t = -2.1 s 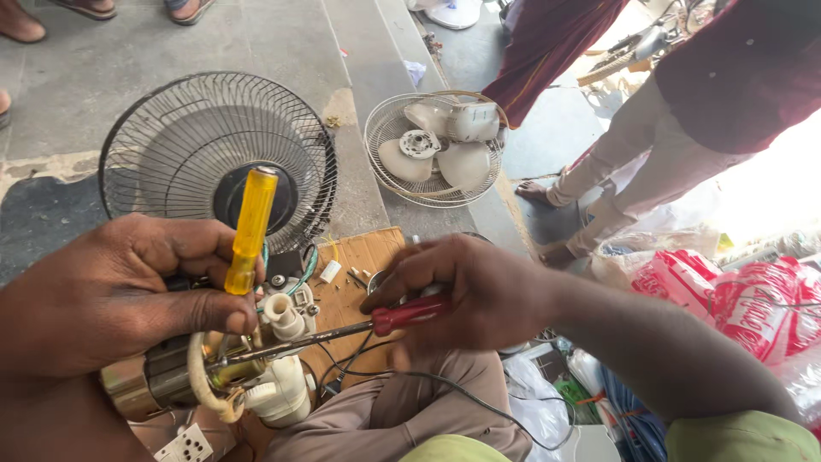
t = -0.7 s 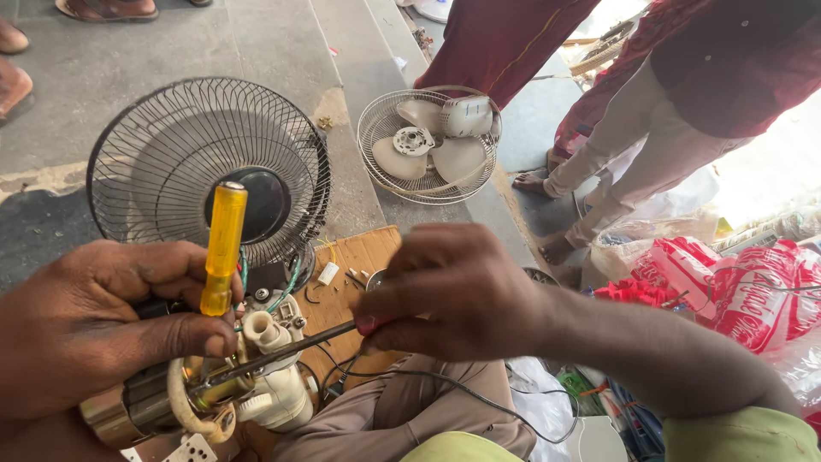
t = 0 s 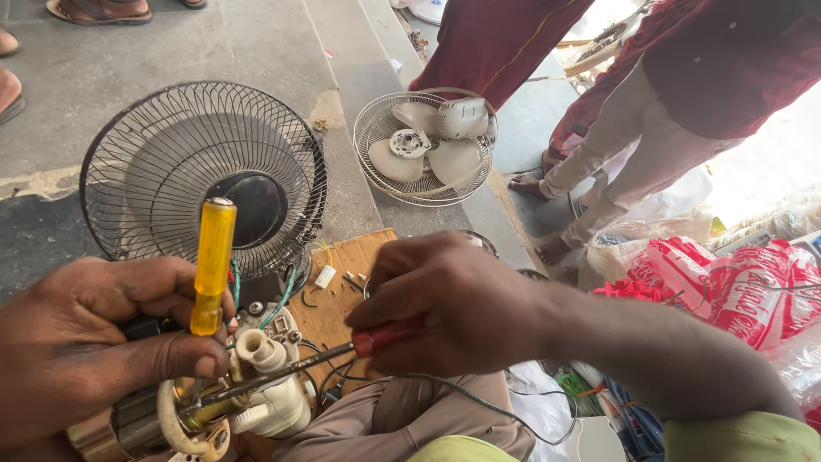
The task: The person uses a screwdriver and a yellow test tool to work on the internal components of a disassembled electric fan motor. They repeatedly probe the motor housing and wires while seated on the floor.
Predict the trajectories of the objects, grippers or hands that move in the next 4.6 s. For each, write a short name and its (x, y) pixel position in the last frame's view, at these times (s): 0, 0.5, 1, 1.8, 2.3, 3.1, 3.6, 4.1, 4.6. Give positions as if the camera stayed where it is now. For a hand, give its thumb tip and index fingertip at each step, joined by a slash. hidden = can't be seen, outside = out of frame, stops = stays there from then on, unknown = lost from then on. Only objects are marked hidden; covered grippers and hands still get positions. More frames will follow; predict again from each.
red-handled screwdriver: (339, 350) (363, 343) (403, 280) (467, 162) (467, 170) (424, 284) (360, 309) (386, 331) (385, 332)
yellow tester screwdriver: (213, 269) (228, 260) (223, 249) (323, 102) (337, 99) (308, 188) (258, 224) (313, 217) (302, 239)
fan motor assembly with cream neck: (160, 413) (183, 410) (198, 390) (364, 242) (373, 236) (266, 330) (194, 366) (221, 359) (231, 367)
left hand: (211, 357)/(230, 314) (235, 343)/(246, 299) (244, 346)/(255, 293) (337, 161)/(327, 137) (361, 162)/(352, 139) (312, 285)/(314, 234) (270, 306)/(292, 270) (293, 316)/(314, 261) (306, 332)/(305, 275)
right hand: (369, 371)/(354, 335) (381, 367)/(376, 345) (423, 275)/(416, 272) (487, 159)/(480, 150) (494, 176)/(487, 168) (432, 293)/(429, 269) (413, 330)/(395, 288) (421, 335)/(405, 314) (411, 356)/(390, 320)

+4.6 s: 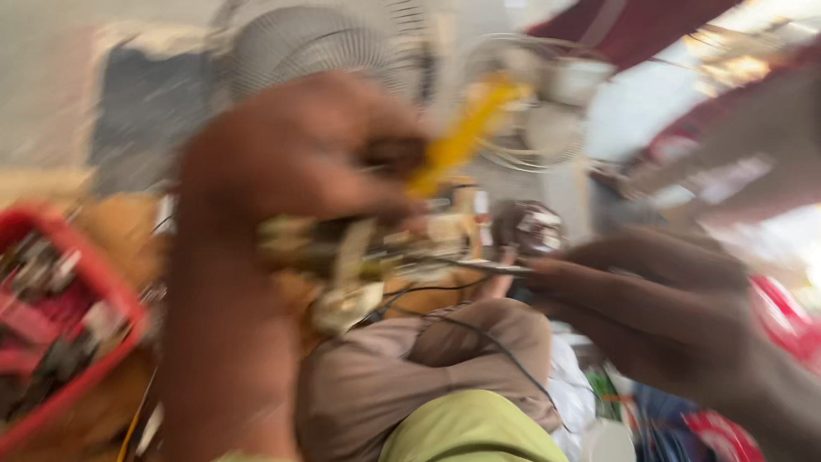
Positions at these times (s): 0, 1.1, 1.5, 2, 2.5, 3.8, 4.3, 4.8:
red-handled screwdriver: (513, 271) (451, 133) (361, 146) (474, 74) (445, 87) (477, 230) (490, 230) (498, 225)
yellow tester screwdriver: (459, 139) hidden hidden (360, 147) (370, 140) (424, 14) (442, 28) (444, 22)
fan motor assembly with cream neck: (340, 250) hidden hidden (336, 224) (348, 229) (362, 178) (367, 180) (379, 175)
left hand: (428, 241)/(445, 181) (496, 227)/(488, 188) (446, 205)/(440, 171) (349, 210)/(352, 174) (350, 186)/(357, 148) (436, 84)/(406, 123) (453, 99)/(414, 135) (457, 94)/(414, 128)
right hand: (531, 305)/(529, 260) (414, 226)/(429, 189) (350, 160)/(354, 137) (471, 126)/(401, 77) (417, 125)/(385, 91) (508, 268)/(507, 229) (525, 271)/(519, 231) (522, 263)/(524, 234)

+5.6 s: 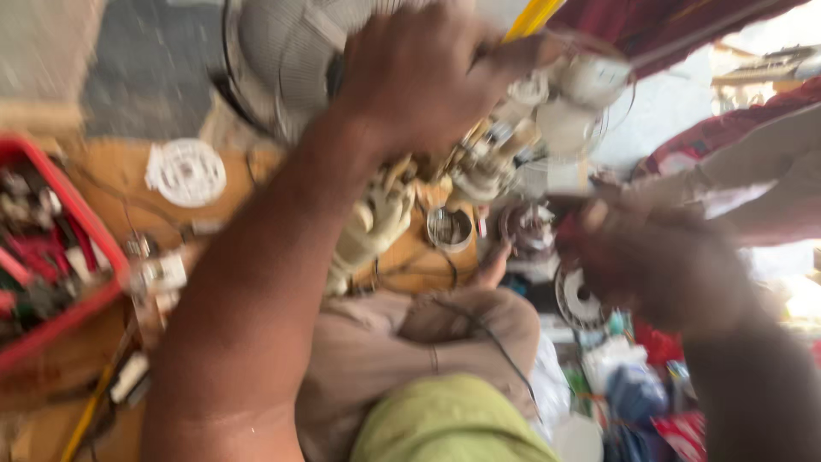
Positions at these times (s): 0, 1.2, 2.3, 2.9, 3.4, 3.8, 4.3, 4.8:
red-handled screwdriver: (571, 218) (391, 271) outside outside (505, 20) (514, 99) (520, 174) (528, 172)
yellow tester screwdriver: (532, 18) (586, 26) outside outside outside outside outside outside
fan motor assembly with cream neck: (459, 144) (485, 147) (452, 120) (449, 123) (445, 125) (374, 103) (404, 127) (408, 124)
left hand: (559, 55)/(503, 69) (586, 81)/(563, 78) (477, 5)/(449, 18) outside/(460, 10) outside/(445, 5) (411, 7)/(390, 35) (464, 43)/(448, 43) (465, 38)/(450, 48)
right hand: (564, 228)/(558, 194) (429, 274)/(419, 264) (495, 47)/(472, 78) (435, 4)/(424, 21) (480, 35)/(460, 29) (508, 164)/(513, 101) (548, 200)/(557, 166) (552, 194)/(565, 163)

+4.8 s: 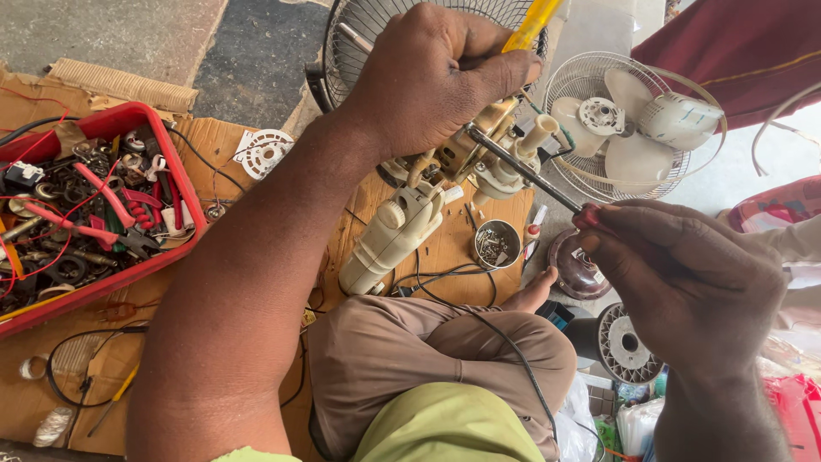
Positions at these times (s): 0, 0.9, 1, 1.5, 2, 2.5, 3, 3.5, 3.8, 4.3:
red-handled screwdriver: (572, 207) (571, 214) (569, 222) (562, 218) (583, 215) (578, 209) (565, 207) (580, 212) (585, 213) (617, 209)
yellow tester screwdriver: (531, 26) (567, 14) (582, 10) (560, 18) (557, 18) (538, 26) (522, 35) (532, 46) (543, 43) (562, 37)
fan motor assembly with cream neck: (462, 141) (503, 142) (511, 137) (495, 146) (492, 143) (491, 140) (480, 134) (497, 140) (499, 137) (517, 141)
left hand: (531, 69)/(515, 75) (553, 72)/(526, 92) (560, 70)/(531, 90) (543, 64)/(516, 86) (556, 59)/(525, 86) (540, 61)/(506, 98) (535, 57)/(511, 85) (551, 54)/(520, 84) (540, 59)/(534, 75) (563, 62)/(515, 82)
right hand: (592, 232)/(611, 203) (583, 263)/(585, 219) (581, 265)/(586, 210) (578, 246)/(576, 198) (601, 234)/(606, 207) (587, 248)/(609, 215) (589, 247)/(597, 213) (612, 230)/(607, 229) (614, 218)/(616, 236) (632, 214)/(646, 207)

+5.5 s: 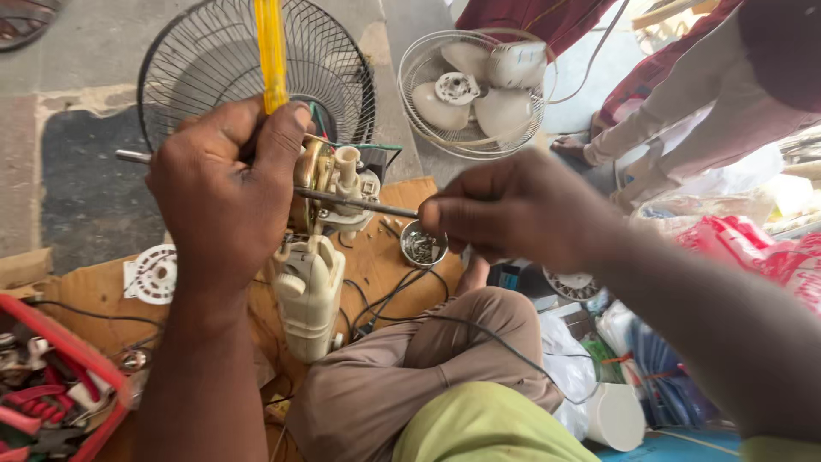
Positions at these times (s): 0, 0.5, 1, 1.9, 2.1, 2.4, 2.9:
red-handled screwdriver: (410, 214) (420, 213) (422, 202) (404, 196) (419, 184) (418, 190) (434, 177)
yellow tester screwdriver: (271, 54) (273, 82) (270, 89) (252, 44) (256, 34) (276, 66) (266, 73)
left hand: (296, 114)/(290, 126) (285, 100)/(287, 143) (284, 98)/(289, 129) (281, 88)/(288, 107) (286, 85)/(287, 119) (300, 92)/(299, 138) (290, 91)/(270, 132)
right hand: (427, 217)/(437, 215) (433, 191)/(439, 196) (430, 186)/(448, 183) (429, 228)/(423, 193) (437, 178)/(451, 185) (439, 201)/(446, 175) (466, 184)/(472, 178)

